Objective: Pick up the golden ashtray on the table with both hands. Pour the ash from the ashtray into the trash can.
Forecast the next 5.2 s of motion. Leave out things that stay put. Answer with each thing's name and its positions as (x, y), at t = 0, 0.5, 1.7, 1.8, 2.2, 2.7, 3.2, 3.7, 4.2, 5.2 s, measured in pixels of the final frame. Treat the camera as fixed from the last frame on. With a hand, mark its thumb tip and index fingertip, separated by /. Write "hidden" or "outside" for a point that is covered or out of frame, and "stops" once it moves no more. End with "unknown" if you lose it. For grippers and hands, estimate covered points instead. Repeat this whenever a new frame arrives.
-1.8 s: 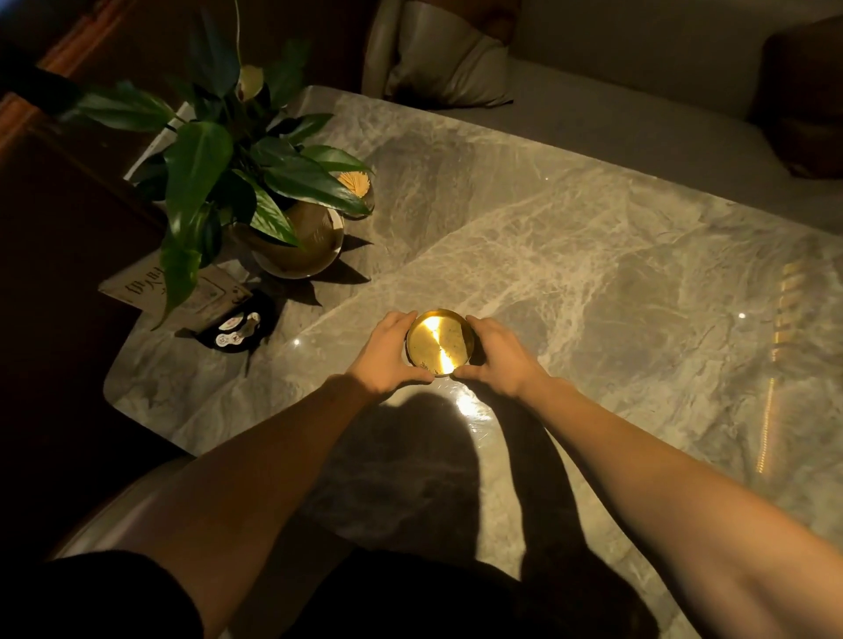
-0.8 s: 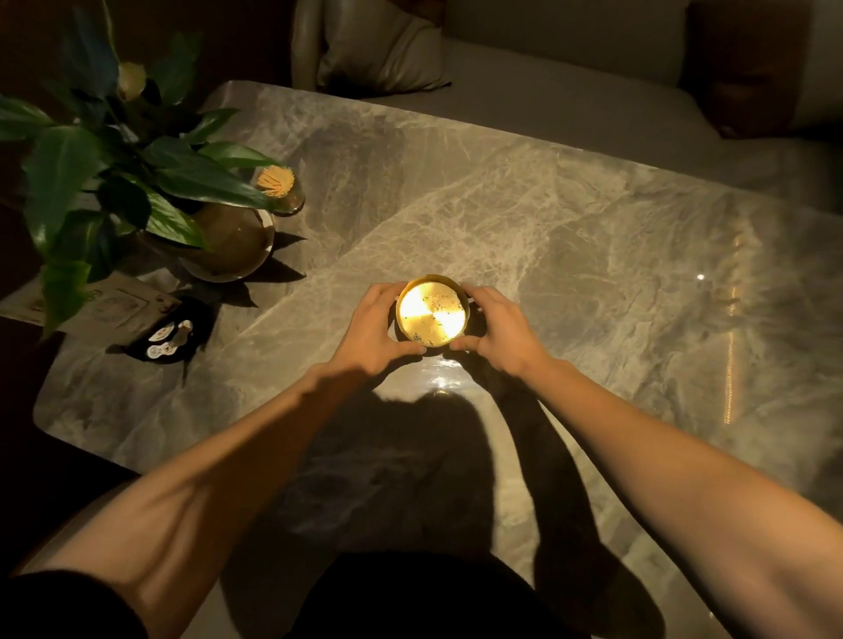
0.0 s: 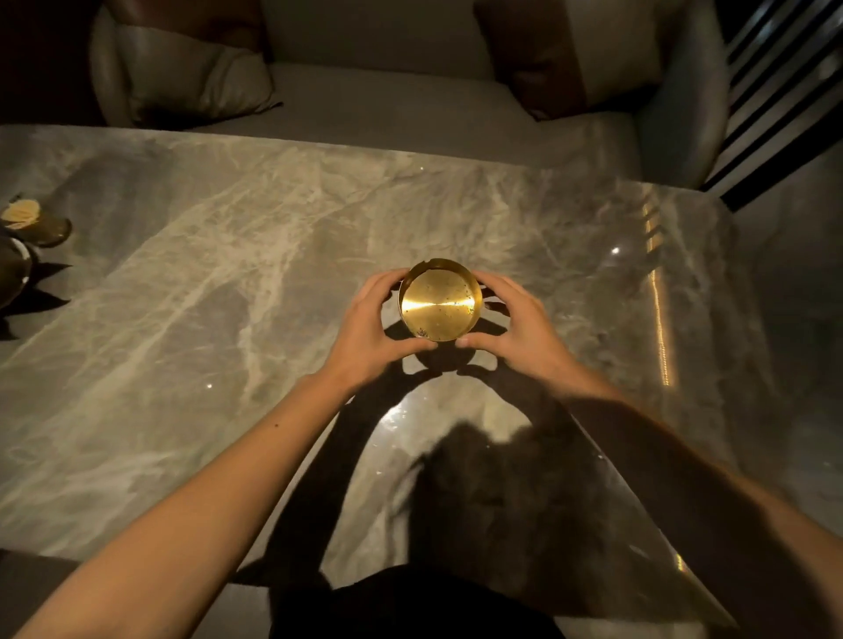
golden ashtray: (440, 300) (486, 301) (794, 329) (821, 332) outside outside outside (769, 400) (713, 411) (680, 412)
left hand: (437, 346)/(414, 274) (482, 350)/(460, 272) (814, 379)/(775, 299) (840, 382)/(805, 300) outside/(815, 300) outside/(831, 315) outside/(837, 349) (794, 418)/(740, 385) (732, 419)/(701, 408) (681, 407)/(665, 416)
right hand: (453, 345)/(466, 275) (499, 348)/(516, 275) (803, 375)/(819, 305) (825, 378)/(842, 309) outside outside outside (794, 420)/(777, 397) (737, 422)/(721, 410) (693, 411)/(690, 414)

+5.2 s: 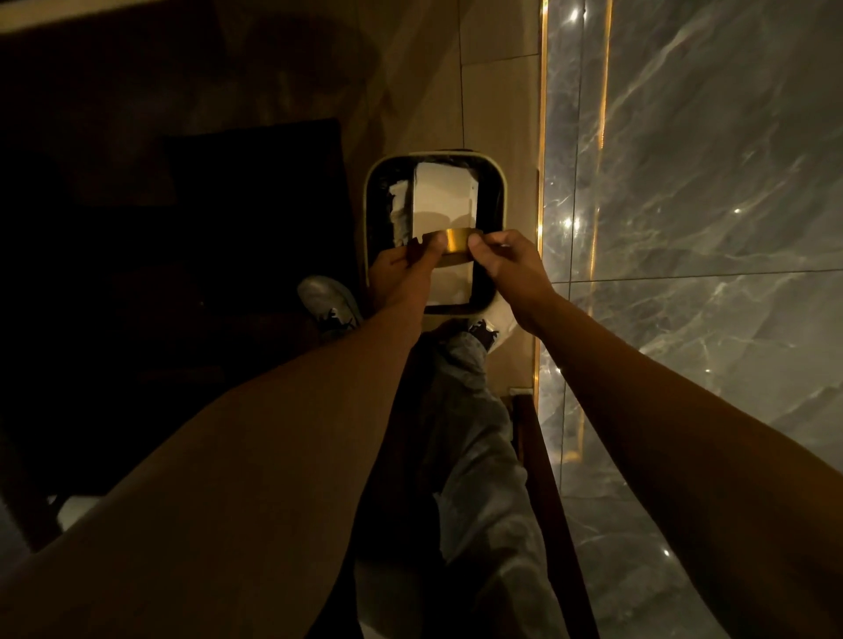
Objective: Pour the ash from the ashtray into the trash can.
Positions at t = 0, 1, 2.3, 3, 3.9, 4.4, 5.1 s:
left hand: (442, 237)/(428, 254) (454, 277)/(415, 213) (455, 289)/(424, 206) (465, 288)/(430, 207) (463, 286)/(427, 206) (471, 287)/(436, 216) (470, 288)/(436, 209)
right hand: (472, 238)/(475, 243) (482, 248)/(471, 237) (468, 244)/(467, 242) (453, 243)/(449, 195) (457, 247)/(452, 200) (457, 235)/(454, 181) (456, 255)/(450, 204)

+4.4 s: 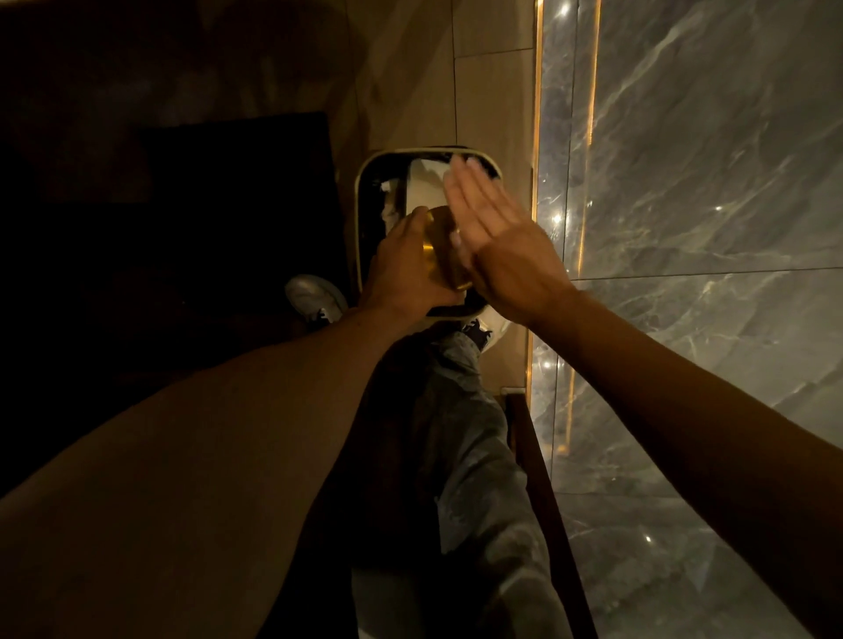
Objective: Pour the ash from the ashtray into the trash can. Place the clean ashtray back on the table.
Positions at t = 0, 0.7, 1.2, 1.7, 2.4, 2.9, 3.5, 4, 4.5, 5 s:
golden ashtray: (440, 249) (441, 243) (440, 246) (443, 242) (451, 255) (467, 290) (478, 299) (630, 243) hidden hidden
left hand: (469, 290)/(432, 216) (467, 292)/(432, 208) (470, 290)/(435, 214) (469, 285)/(436, 203) (465, 301)/(424, 218) (478, 307)/(464, 308) (449, 262)/(449, 248) (616, 389)/(566, 149) unknown
right hand: (456, 237)/(452, 180) (454, 257)/(448, 204) (453, 241)/(448, 187) (458, 246)/(454, 193) (461, 248)/(459, 218) (489, 260)/(472, 261) (529, 278)/(517, 278) (789, 239)/(771, 188) unknown

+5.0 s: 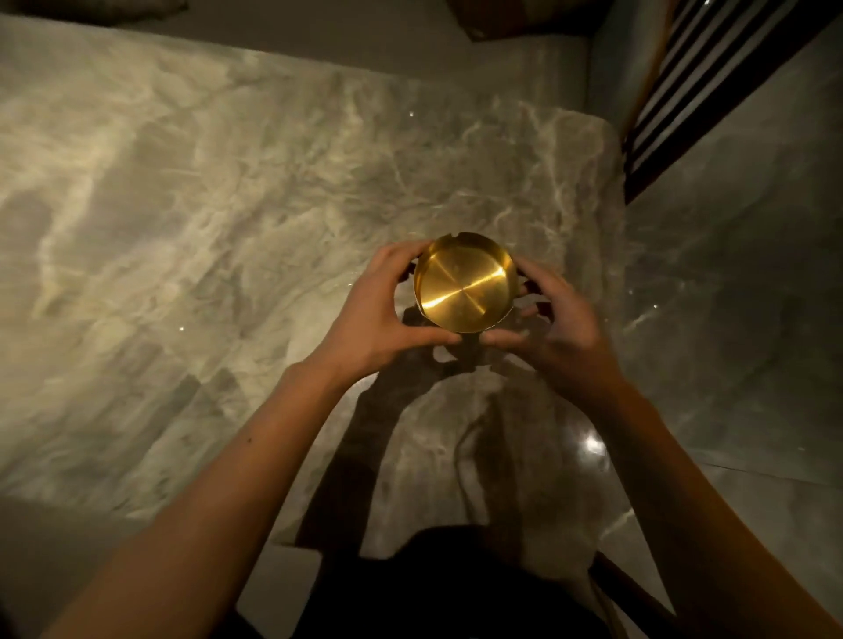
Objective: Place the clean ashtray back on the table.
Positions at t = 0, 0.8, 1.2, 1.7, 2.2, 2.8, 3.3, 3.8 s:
golden ashtray: (465, 282) (289, 283) (74, 264) outside outside outside outside outside
left hand: (461, 342)/(438, 246) (298, 350)/(250, 244) (82, 334)/(38, 227) outside outside outside outside outside
right hand: (480, 341)/(505, 259) (321, 336)/(331, 241) (103, 322)/(119, 221) outside outside outside outside outside

